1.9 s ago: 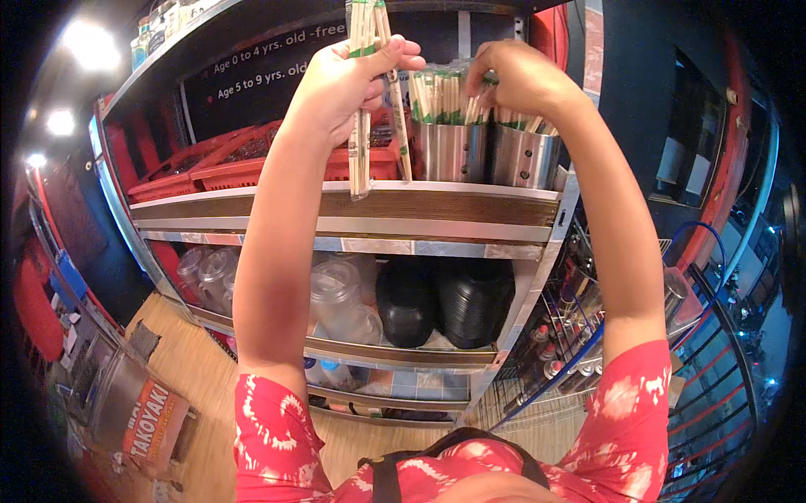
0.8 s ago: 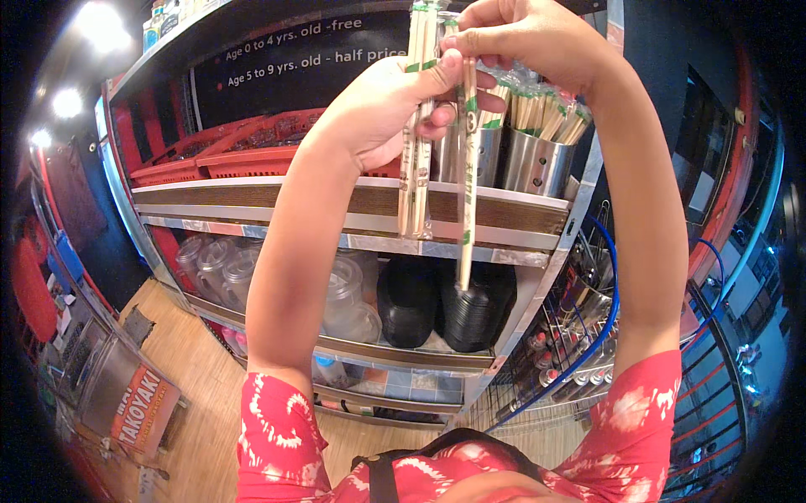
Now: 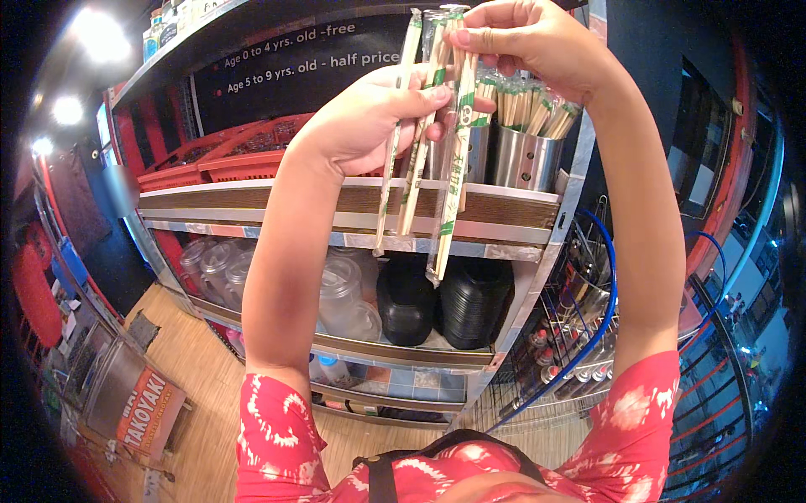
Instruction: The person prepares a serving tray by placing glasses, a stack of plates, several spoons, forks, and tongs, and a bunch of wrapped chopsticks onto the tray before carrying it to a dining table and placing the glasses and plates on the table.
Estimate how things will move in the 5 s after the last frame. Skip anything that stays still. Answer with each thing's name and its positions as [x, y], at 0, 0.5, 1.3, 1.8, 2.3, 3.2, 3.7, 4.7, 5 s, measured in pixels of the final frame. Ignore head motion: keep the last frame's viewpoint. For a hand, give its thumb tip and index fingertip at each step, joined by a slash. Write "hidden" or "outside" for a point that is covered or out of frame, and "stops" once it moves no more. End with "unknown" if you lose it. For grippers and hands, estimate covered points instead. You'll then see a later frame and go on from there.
bunch of wrapped chopsticks: [426, 126] [438, 130] [383, 123] [293, 268] outside hidden hidden hidden hidden
left hand: [447, 85]/[467, 76] [453, 90]/[465, 79] [408, 69]/[413, 94] [265, 203]/[288, 212] unknown
right hand: [458, 35]/[461, 49] [483, 41]/[483, 55] [445, 55]/[430, 39] [519, 58]/[507, 42] unknown

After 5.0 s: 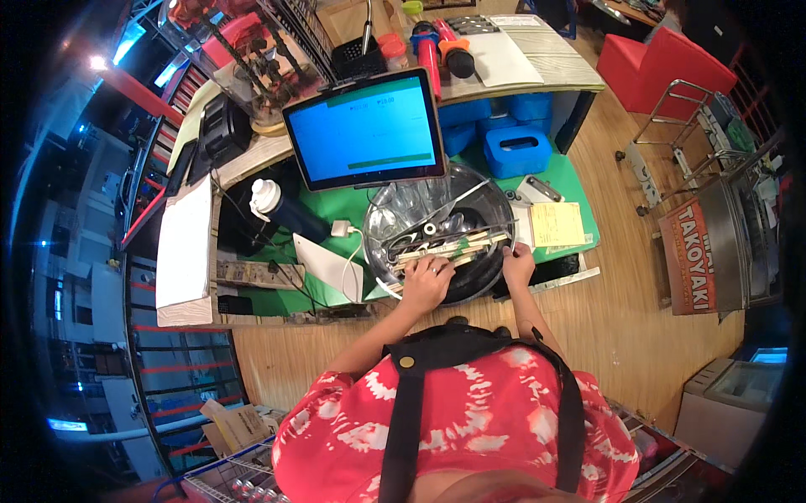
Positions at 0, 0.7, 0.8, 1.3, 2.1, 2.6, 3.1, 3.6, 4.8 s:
bunch of wrapped chopsticks: [451, 250] [446, 248] [437, 253] [448, 256] [478, 263] [476, 265] [490, 265] [539, 257] [557, 194]
round metal serving tray: [438, 234] [439, 228] [427, 233] [439, 235] [464, 237] [461, 240] [470, 236] [514, 233] [522, 183]
stack of black plates with utensils: [451, 250] [447, 250] [438, 254] [447, 258] [474, 262] [472, 265] [479, 261] [520, 259] [531, 203]
wide green-tinted drinking glass: [383, 225] [385, 215] [369, 223] [384, 227] [408, 228] [405, 229] [413, 224] [464, 216] [481, 179]
wide dark-rimmed drinking glass: hidden hidden hidden hidden [409, 193] [408, 191] [418, 185] [472, 178] [485, 141]
left hand: [450, 273]/[452, 266] [362, 195]/[359, 205] [362, 197]/[361, 210] [374, 208]/[368, 210] [395, 213]/[388, 212] [391, 206]/[385, 206] [402, 202]/[399, 203] [449, 195]/[447, 195] [468, 162]/[465, 166]
right hand: [506, 246]/[516, 245] [506, 233]/[515, 229] [506, 232]/[514, 228] [513, 233]/[519, 230] [541, 242]/[545, 238] [543, 243]/[547, 240] [557, 239]/[561, 237] [598, 236]/[600, 234] [603, 170]/[603, 170]

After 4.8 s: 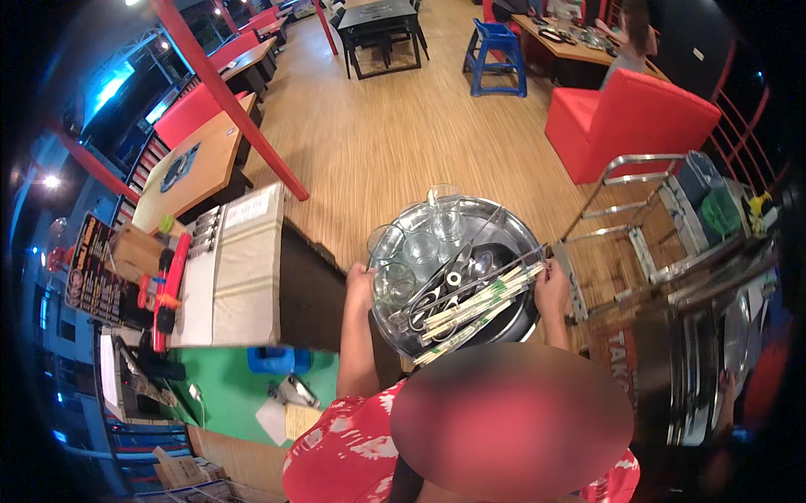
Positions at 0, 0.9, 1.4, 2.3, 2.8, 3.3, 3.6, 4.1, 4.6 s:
bunch of wrapped chopsticks: [479, 306] [414, 193] [381, 146] [319, 106] [311, 84] [310, 68] [316, 56] [341, 32] [369, 30]
round metal serving tray: [456, 279] [383, 167] [349, 124] [301, 88] [296, 70] [299, 53] [307, 44] [334, 20] [361, 9]
stack of black plates with utensils: [474, 297] [406, 197] [375, 152] [317, 110] [310, 88] [309, 71] [316, 59] [343, 36] [372, 35]
wide green-tinted drinking glass: [394, 284] [342, 227] [317, 188] [273, 136] [268, 108] [275, 87] [284, 73] [327, 45] [373, 44]
wide dark-rimmed drinking glass: [388, 245] [324, 176] [300, 135] [265, 94] [265, 73] [275, 55] [286, 44] [326, 19] [367, 13]
left hand: [376, 266]/[371, 272] [319, 231]/[317, 235] [299, 195]/[298, 199] [262, 144]/[260, 147] [261, 116]/[259, 118] [268, 94]/[265, 95] [279, 76]/[277, 77] [325, 43]/[323, 44] [375, 39]/[372, 40]
right hand: [545, 269]/[547, 267] [448, 161]/[451, 162] [415, 125]/[415, 125] [351, 93]/[354, 93] [342, 73]/[344, 73] [343, 62]/[345, 63] [350, 53]/[353, 54] [381, 42]/[384, 44] [410, 50]/[412, 54]

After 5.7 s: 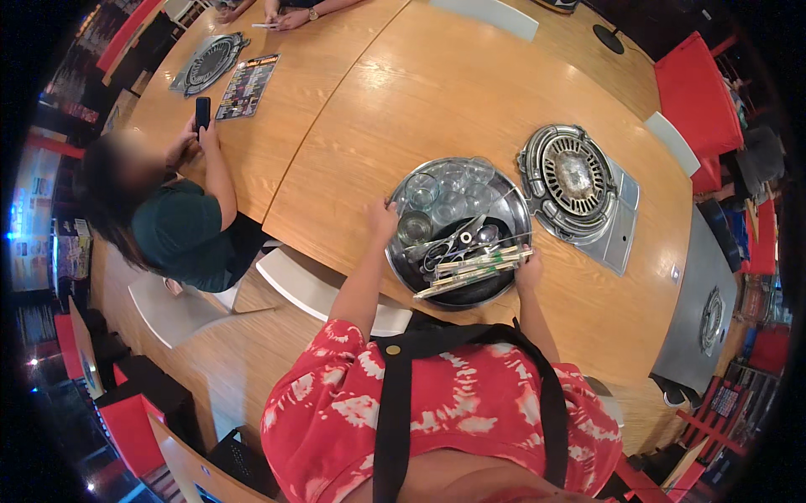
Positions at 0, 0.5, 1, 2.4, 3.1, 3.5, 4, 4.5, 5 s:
bunch of wrapped chopsticks: [476, 268] [486, 292] stops
stack of black plates with utensils: [467, 258] [481, 284] stops
wide green-tinted drinking glass: [414, 229] [429, 228] [425, 233] [369, 136] stops
clear drinking glass: [485, 201] [501, 196] [509, 211] [423, 109] [400, 101] stops
wide dark-rimmed drinking glass: [422, 192] [438, 197] [438, 197] [469, 237] [384, 197] [328, 156] [347, 149] [349, 127] [330, 119]
clear drinking glass: [480, 174] [496, 179] [496, 179] hidden [531, 222] [528, 220] [444, 147] [412, 121] [385, 113]
clear drinking glass: [453, 206] [484, 250] [484, 250] [484, 250] [484, 250] [484, 250] [484, 250] [484, 250] [481, 243]
clear drinking glass: [456, 179] [488, 224] [488, 224] [488, 224] [488, 224] [488, 224] [488, 224] [488, 224] [478, 206]
left hand: [395, 204]/[389, 203] [423, 243]/[424, 214] [440, 247]/[430, 212] [465, 253]/[474, 219] [419, 223]/[395, 190] [358, 165]/[326, 152] [382, 156]/[342, 151] [383, 137]/[337, 135] [492, 286]/[488, 251]
right hand: [526, 247]/[530, 250] [524, 222]/[532, 202] [500, 226]/[516, 202] [426, 126]/[434, 104] [551, 244]/[530, 214] [536, 244]/[533, 214] [459, 169]/[454, 140] [420, 149]/[419, 118] [519, 236]/[489, 211]

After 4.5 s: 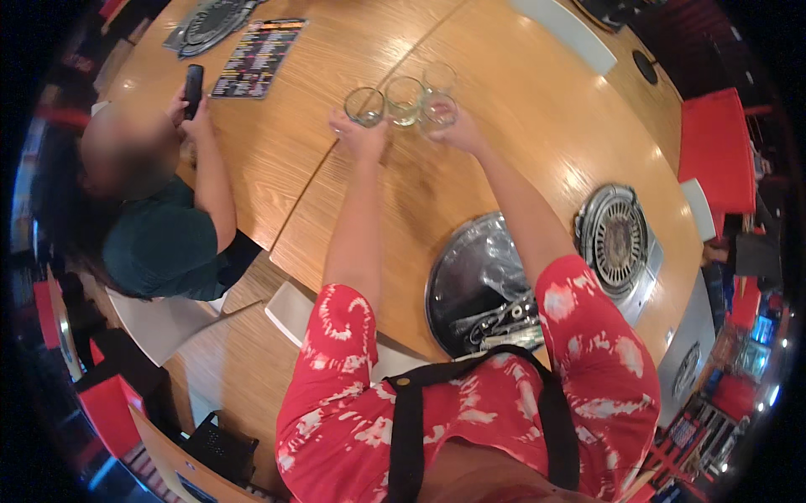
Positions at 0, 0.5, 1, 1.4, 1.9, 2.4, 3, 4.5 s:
bunch of wrapped chopsticks: [514, 340] [514, 340] [514, 340] [514, 340] [514, 340] [514, 340] [489, 288] [387, 209]
stack of black plates with utensils: [504, 326] [504, 326] [504, 326] [504, 326] [504, 326] [504, 326] [491, 279] [368, 196]
clear drinking glass: [437, 113] [422, 108] stops
clear drinking glass: [506, 282] [498, 266] [456, 225] [387, 142] [386, 109] stops
clear drinking glass: [510, 254] [506, 230] [499, 192] [463, 117] [446, 89] stops
left hand: [391, 118]/[341, 109] [485, 290]/[486, 255] [457, 239]/[440, 205] [406, 150]/[372, 136] [410, 210]/[393, 202] [406, 236]/[420, 247] [466, 212]/[469, 219] [392, 152]/[401, 153]
right hand: [428, 136]/[432, 102] [519, 244]/[492, 214] [483, 208]/[485, 172] [450, 128]/[466, 105] [552, 174]/[554, 168] [541, 276]/[533, 274] [501, 271]/[488, 256] [436, 203]/[427, 191]

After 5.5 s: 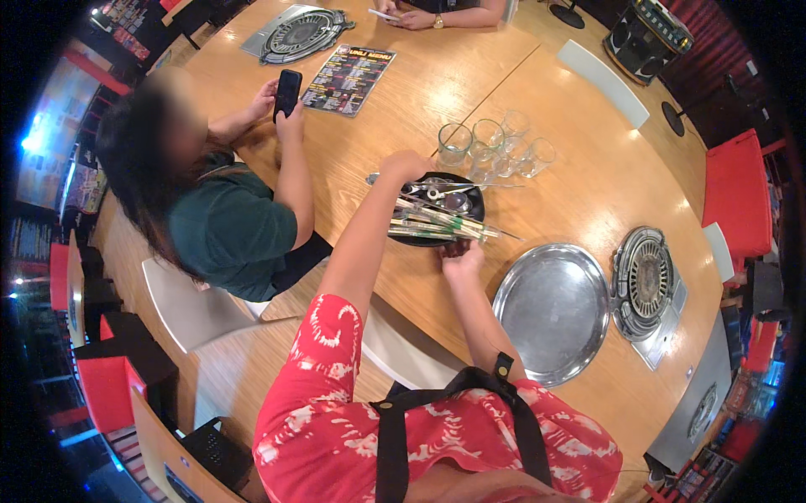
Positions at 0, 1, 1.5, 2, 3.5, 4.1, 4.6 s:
bunch of wrapped chopsticks: [435, 221] [376, 137] [376, 137] hidden hidden hidden hidden
round metal serving tray: [550, 313] [497, 252] [491, 293] [483, 360] [603, 393] [635, 374] [666, 350]
stack of black plates with utensils: [435, 209] [478, 140] [478, 140] hidden hidden hidden hidden
left hand: [434, 164]/[417, 168] [441, 234]/[435, 216] [469, 238]/[491, 221] [503, 321]/[520, 306] [588, 375]/[592, 372] [621, 350]/[622, 350] [649, 339]/[652, 334]
right hand: [476, 238]/[467, 228] [534, 300]/[539, 300] [461, 356]/[459, 358] [425, 393]/[423, 390] [592, 425]/[587, 423] [567, 428]/[562, 425] [603, 413]/[602, 412]

